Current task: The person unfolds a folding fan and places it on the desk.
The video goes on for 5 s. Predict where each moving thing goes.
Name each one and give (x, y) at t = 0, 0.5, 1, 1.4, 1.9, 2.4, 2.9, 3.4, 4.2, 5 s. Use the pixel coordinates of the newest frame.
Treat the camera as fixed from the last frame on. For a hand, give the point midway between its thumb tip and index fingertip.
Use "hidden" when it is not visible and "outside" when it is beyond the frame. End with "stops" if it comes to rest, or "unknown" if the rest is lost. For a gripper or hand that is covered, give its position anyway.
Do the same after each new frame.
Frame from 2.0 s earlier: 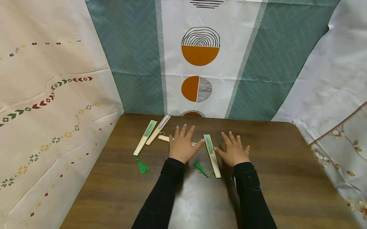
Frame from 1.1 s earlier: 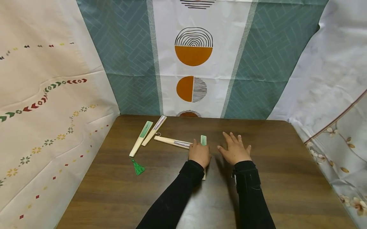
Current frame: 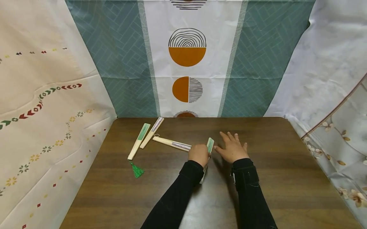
green folding fan with tassel: (207, 160) (207, 152) (207, 147) (208, 146) (206, 145) (205, 137) (204, 132) (203, 128) (201, 121) (204, 113)
left hand: (207, 154) (207, 147) (206, 141) (206, 141) (204, 140) (195, 135) (188, 133) (186, 130) (177, 126) (176, 125)
right hand: (216, 140) (213, 132) (207, 136) (209, 138) (208, 138) (214, 134) (218, 133) (219, 132) (221, 129) (229, 127)

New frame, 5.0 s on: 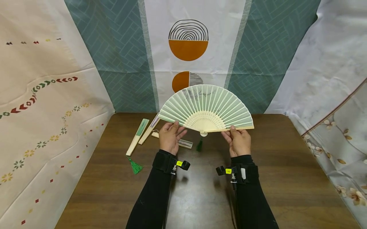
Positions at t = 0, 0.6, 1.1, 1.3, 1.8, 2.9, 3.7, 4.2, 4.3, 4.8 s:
green folding fan with tassel: (205, 110) (213, 111) (252, 125) (264, 132) (272, 139) (268, 141) stops
white floral folding fan: (172, 140) (172, 140) (172, 140) (172, 140) (172, 140) (172, 140) (172, 140) (173, 141) (173, 142) (179, 139)
left hand: (176, 122) (183, 124) (222, 129) (230, 133) (238, 135) (228, 129) (171, 138) (172, 142) (172, 141) (180, 140)
right hand: (230, 125) (238, 126) (275, 143) (285, 150) (293, 156) unknown

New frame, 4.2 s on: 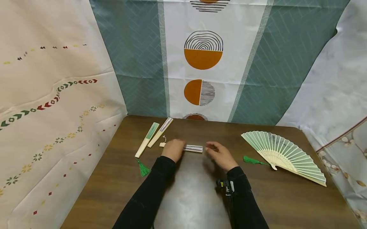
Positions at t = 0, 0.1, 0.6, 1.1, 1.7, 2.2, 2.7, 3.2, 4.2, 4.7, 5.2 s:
white floral folding fan: (182, 147) (181, 148) (189, 146) (207, 148) (210, 147) (211, 143) (210, 138) (209, 131) (208, 125) (208, 121) (209, 119)
left hand: (181, 147) (181, 146) (189, 146) (206, 144) (208, 146) (203, 143) (200, 138) (193, 133) (187, 130) stops
right hand: (205, 147) (205, 147) (207, 146) (210, 137) (213, 139) (217, 139) (222, 137) (228, 135) (233, 134) (237, 135) (239, 137)

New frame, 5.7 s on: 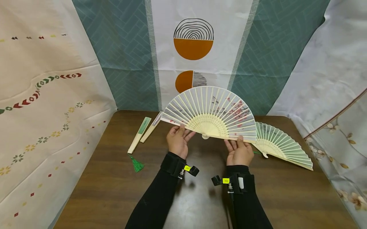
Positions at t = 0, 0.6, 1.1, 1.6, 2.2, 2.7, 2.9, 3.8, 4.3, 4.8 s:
white floral folding fan: (208, 114) (223, 142) (234, 157) (234, 158) stops
white floral folding fan: (152, 127) (152, 127) (152, 127) (152, 127) (152, 127) (152, 127) (152, 127) (155, 127) (159, 134) (171, 136)
left hand: (182, 126) (198, 140) (206, 151) (205, 150) (201, 151) (194, 144) (178, 129) (157, 132) (158, 132) (169, 136)
right hand: (239, 135) (256, 164) (263, 182) (268, 186) (269, 191) (262, 177) (244, 158) (185, 144) (186, 145) (189, 142)

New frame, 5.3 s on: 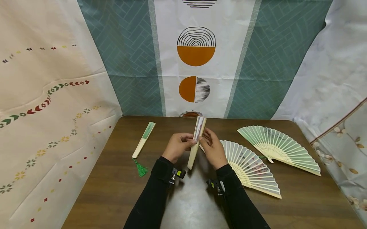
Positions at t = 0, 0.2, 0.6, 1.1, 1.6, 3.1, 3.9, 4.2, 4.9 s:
white floral folding fan: (197, 142) (199, 142) (201, 142) (203, 139) (203, 135) (199, 119) (200, 113) (199, 117) (184, 168)
left hand: (195, 139) (198, 139) (199, 140) (198, 139) (193, 136) (177, 127) (175, 127) (173, 129) (154, 170)
right hand: (201, 132) (202, 131) (201, 135) (206, 134) (212, 132) (225, 132) (228, 132) (228, 137) (218, 189)

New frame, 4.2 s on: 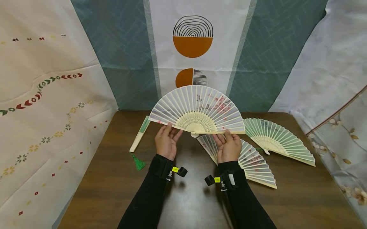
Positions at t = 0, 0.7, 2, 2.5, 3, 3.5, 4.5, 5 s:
white floral folding fan: (196, 111) (181, 162) (178, 177) stops
green folding fan with tassel: (141, 134) (141, 134) (141, 134) (141, 134) (141, 133) (141, 133) (185, 136) (194, 139)
left hand: (169, 123) (152, 165) (146, 179) (132, 139) (139, 134) (137, 134) (183, 136) (190, 139)
right hand: (226, 130) (215, 181) (224, 193) (212, 157) (184, 143) (182, 144) (190, 131) (193, 134)

